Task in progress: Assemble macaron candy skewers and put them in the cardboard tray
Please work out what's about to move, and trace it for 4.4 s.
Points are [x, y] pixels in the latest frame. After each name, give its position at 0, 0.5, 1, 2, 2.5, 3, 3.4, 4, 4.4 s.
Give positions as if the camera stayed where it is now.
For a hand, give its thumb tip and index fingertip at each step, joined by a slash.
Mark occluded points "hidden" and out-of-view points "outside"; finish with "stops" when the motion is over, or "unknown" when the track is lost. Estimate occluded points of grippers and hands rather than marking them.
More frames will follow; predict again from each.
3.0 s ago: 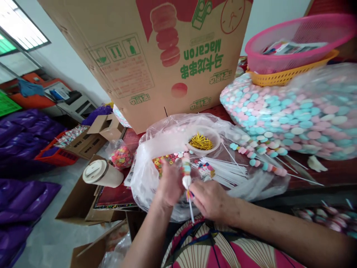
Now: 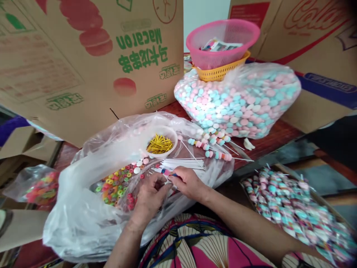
pastel macaron candy skewer: [218, 155] [218, 155] [218, 157] [186, 183] [180, 188] [170, 199] [165, 205] [158, 213] [154, 221]
clear printed candy wrapper: [163, 179] [170, 180] [168, 182] [179, 187] [180, 187] [175, 196] [172, 198] [169, 202] [167, 210]
left hand: [169, 185]/[167, 185] [179, 180]/[179, 187] [161, 183]/[166, 183] [184, 197]/[179, 188] [193, 199]/[187, 191] [175, 188]/[178, 191] [174, 183]/[178, 186] [174, 193]/[175, 203] unknown
right hand: [169, 179]/[174, 185] [181, 175]/[189, 179] [234, 159]/[231, 162] [214, 174]/[204, 179] [199, 176]/[195, 181] [190, 183]/[178, 184] [183, 188]/[162, 175] [169, 191]/[173, 195] [169, 190]/[158, 188]

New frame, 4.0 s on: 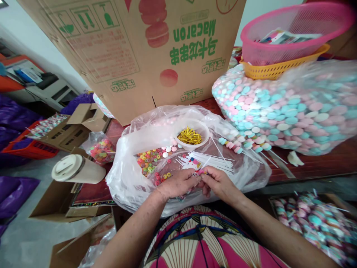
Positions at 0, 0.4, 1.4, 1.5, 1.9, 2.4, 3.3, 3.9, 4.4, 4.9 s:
pastel macaron candy skewer: [187, 190] [181, 195] [164, 176] [165, 174] [167, 180] [165, 181] [172, 181] [179, 191] [180, 194] [183, 202]
clear printed candy wrapper: [189, 188] [182, 195] [167, 176] [168, 174] [169, 179] [167, 180] [175, 182] [180, 190] [181, 191] [185, 198]
gold twist tie: hidden hidden hidden hidden hidden hidden [189, 155] [181, 164] [184, 168] [187, 175]
right hand: [198, 175]/[200, 180] [197, 175]/[187, 170] [189, 132]/[190, 135] [191, 131]/[191, 135] [190, 129]/[192, 133] [189, 131]/[191, 130] [189, 161]/[189, 165] [184, 169]/[179, 147] [185, 171]/[184, 175] [186, 177]/[190, 183]

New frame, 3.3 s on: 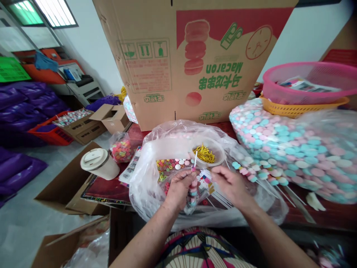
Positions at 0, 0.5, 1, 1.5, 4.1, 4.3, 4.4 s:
pastel macaron candy skewer: [193, 192] [196, 203] [197, 207] [200, 215] hidden hidden hidden
clear printed candy wrapper: [193, 194] [196, 203] [197, 205] [200, 213] hidden hidden hidden
gold twist tie: [209, 170] [199, 178] [202, 182] [205, 190] hidden hidden hidden
left hand: [199, 173]/[197, 178] [200, 186]/[201, 190] [206, 186]/[202, 195] [208, 188]/[206, 198] [203, 182]/[198, 176] [199, 188]/[193, 182] [194, 185]/[192, 184]
right hand: [208, 176]/[207, 180] [202, 183]/[198, 161] [202, 185]/[200, 189] [204, 192]/[206, 199] [291, 214]/[289, 223] [225, 186]/[224, 191] [214, 182]/[213, 186]

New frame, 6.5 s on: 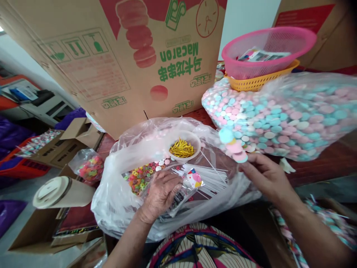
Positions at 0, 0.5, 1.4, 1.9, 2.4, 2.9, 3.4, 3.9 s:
pastel macaron candy skewer: [233, 146] [210, 151] [198, 157] [200, 162] [217, 160] [206, 154] [215, 161] [217, 166]
clear printed candy wrapper: [187, 186] [186, 186] [186, 190] [183, 190] [185, 191] [190, 190] [189, 186] [180, 180]
left hand: [179, 186]/[185, 182] [178, 189]/[183, 188] [178, 188]/[182, 184] [171, 190]/[177, 182] [175, 191]/[181, 186] [184, 191]/[186, 190] [183, 188]/[187, 191] [171, 185]/[175, 187]
right hand: [234, 165]/[234, 166] [198, 171]/[210, 180] [199, 179]/[201, 180] [204, 180]/[203, 183] [226, 176]/[225, 178] [201, 181]/[208, 186] [202, 179]/[197, 179] [233, 173]/[231, 179]

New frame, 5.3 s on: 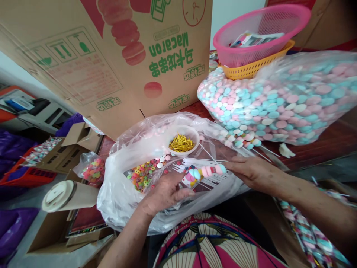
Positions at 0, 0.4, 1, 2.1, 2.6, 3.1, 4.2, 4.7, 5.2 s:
pastel macaron candy skewer: hidden [209, 185] [197, 178] [190, 178] [193, 182] [192, 185] [191, 192] [189, 191] [187, 196]
clear printed candy wrapper: [190, 179] [193, 190] [185, 186] [185, 184] [184, 191] hidden [191, 192] [189, 191] [188, 193]
left hand: [192, 191]/[191, 184] [211, 207]/[206, 192] [186, 197]/[181, 185] [189, 196]/[187, 171] [189, 222]/[187, 210] unknown

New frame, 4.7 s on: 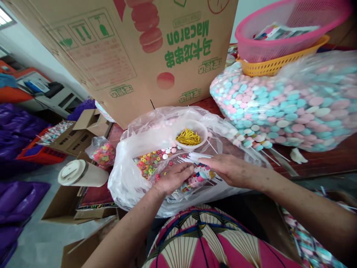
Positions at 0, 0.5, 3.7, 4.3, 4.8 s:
pastel macaron candy skewer: [194, 182] [191, 186] [161, 179] [162, 184] [166, 183]
clear printed candy wrapper: [194, 182] [192, 184] [161, 179] [162, 184] [166, 183]
gold twist tie: hidden hidden hidden [189, 133] [160, 169]
left hand: [198, 169]/[198, 173] [208, 186]/[206, 181] [165, 169]/[167, 175] [165, 173]/[167, 180] [166, 170]/[167, 175]
right hand: [215, 171]/[196, 164] [204, 173]/[189, 166] [184, 137]/[186, 135] [186, 137]/[189, 136] [168, 166]/[168, 168]

